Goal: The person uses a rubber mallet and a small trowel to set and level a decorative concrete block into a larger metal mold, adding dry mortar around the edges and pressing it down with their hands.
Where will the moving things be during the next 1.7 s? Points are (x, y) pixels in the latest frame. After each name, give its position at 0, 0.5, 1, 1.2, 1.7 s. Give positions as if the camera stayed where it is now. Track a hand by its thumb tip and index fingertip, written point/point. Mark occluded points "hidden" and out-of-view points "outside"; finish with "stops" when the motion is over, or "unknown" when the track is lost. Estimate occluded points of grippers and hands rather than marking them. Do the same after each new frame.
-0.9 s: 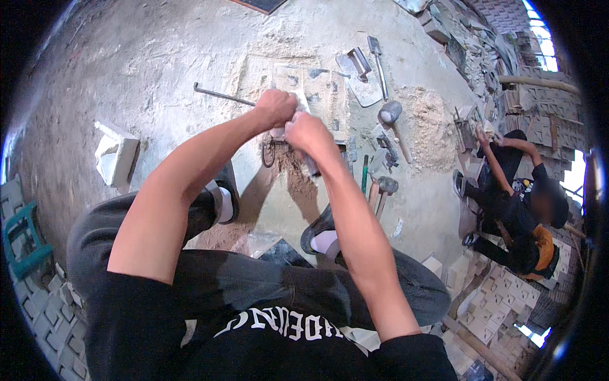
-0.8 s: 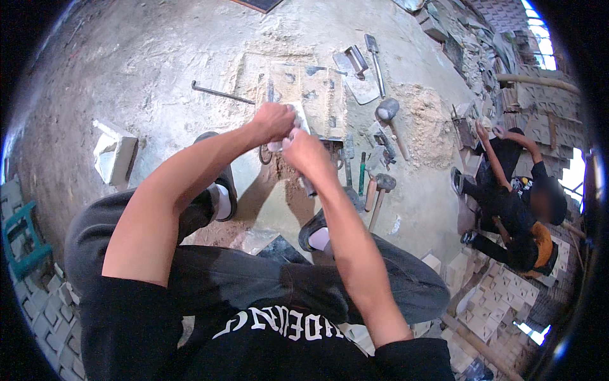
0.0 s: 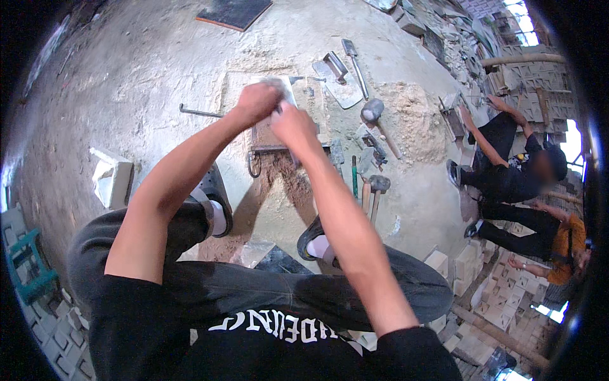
small steel trowel: (283, 96) (295, 158) (317, 117) (316, 83) (329, 141)
left hand: (278, 99)/(276, 96) (287, 168)/(281, 161) (309, 129)/(308, 124) (309, 101)/(309, 89) (317, 155)/(319, 140)
right hand: (276, 114)/(282, 112) (287, 185)/(293, 178) (311, 137)/(315, 139) (321, 103)/(320, 101) (327, 161)/(328, 160)

